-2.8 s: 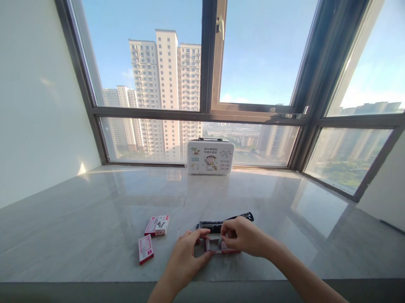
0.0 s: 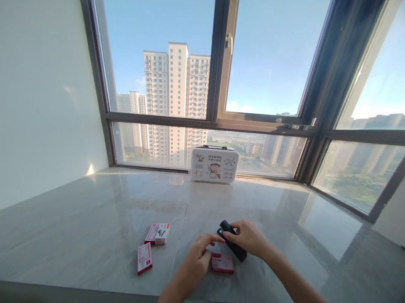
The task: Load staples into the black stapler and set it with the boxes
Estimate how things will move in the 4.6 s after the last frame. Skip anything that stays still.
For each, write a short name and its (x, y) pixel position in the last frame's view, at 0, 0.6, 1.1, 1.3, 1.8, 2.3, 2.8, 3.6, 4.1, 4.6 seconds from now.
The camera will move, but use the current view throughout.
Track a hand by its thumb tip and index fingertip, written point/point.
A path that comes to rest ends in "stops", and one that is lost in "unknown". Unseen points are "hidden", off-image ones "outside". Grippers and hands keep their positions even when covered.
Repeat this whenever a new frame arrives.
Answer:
black stapler: (232, 241) (225, 252) (225, 253) (225, 253) (225, 252) (224, 252) (225, 251) (225, 250) (284, 246) (287, 244)
red staple box: (222, 263) (216, 263) (215, 268) (215, 268) (215, 268) (215, 268) hidden hidden hidden hidden
pink and white staple box: (144, 258) (144, 258) (150, 262) (188, 257) (216, 261) (216, 261) (215, 265) (215, 270) (276, 260) (282, 258)
pink and white staple box: (152, 234) (152, 234) (152, 234) (152, 234) (164, 228) (160, 272) (216, 256) (214, 255) (276, 250) (282, 249)
small white box with black picture: (163, 233) (163, 233) (163, 233) (163, 233) (163, 233) (163, 233) (163, 233) (212, 235) (264, 232) (270, 231)
left hand: (207, 255)/(222, 242) (213, 283)/(215, 246) (150, 274)/(154, 253) (188, 272)/(188, 246) (171, 232)/(176, 221) (162, 279)/(161, 264) (220, 267)/(212, 235) (215, 231)/(209, 257) (271, 228)/(267, 246) (258, 221)/(260, 240)
right hand: (224, 233)/(233, 239) (226, 246)/(218, 245) (227, 245)/(224, 240) (225, 247)/(223, 243) (225, 249)/(223, 242) (224, 248)/(222, 243) (228, 247)/(225, 239) (217, 279)/(216, 257) (280, 268)/(273, 256) (295, 267)/(293, 249)

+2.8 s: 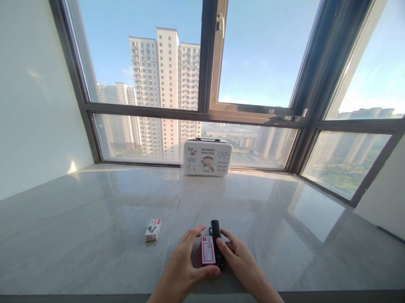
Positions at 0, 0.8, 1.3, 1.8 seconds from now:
black stapler: (217, 244) (217, 243) (275, 235) (278, 232)
pink and white staple box: (207, 259) (207, 265) (267, 249) (273, 246)
pink and white staple box: (208, 250) (206, 249) (268, 240) (274, 238)
small white box with black picture: (153, 230) (204, 229) (256, 223) (262, 222)
left hand: (211, 262)/(203, 230) (207, 225)/(201, 252) (263, 218)/(259, 236) (250, 213)/(252, 230)
right hand: (219, 241)/(218, 232) (209, 274)/(208, 251) (271, 257)/(265, 245) (286, 254)/(284, 237)

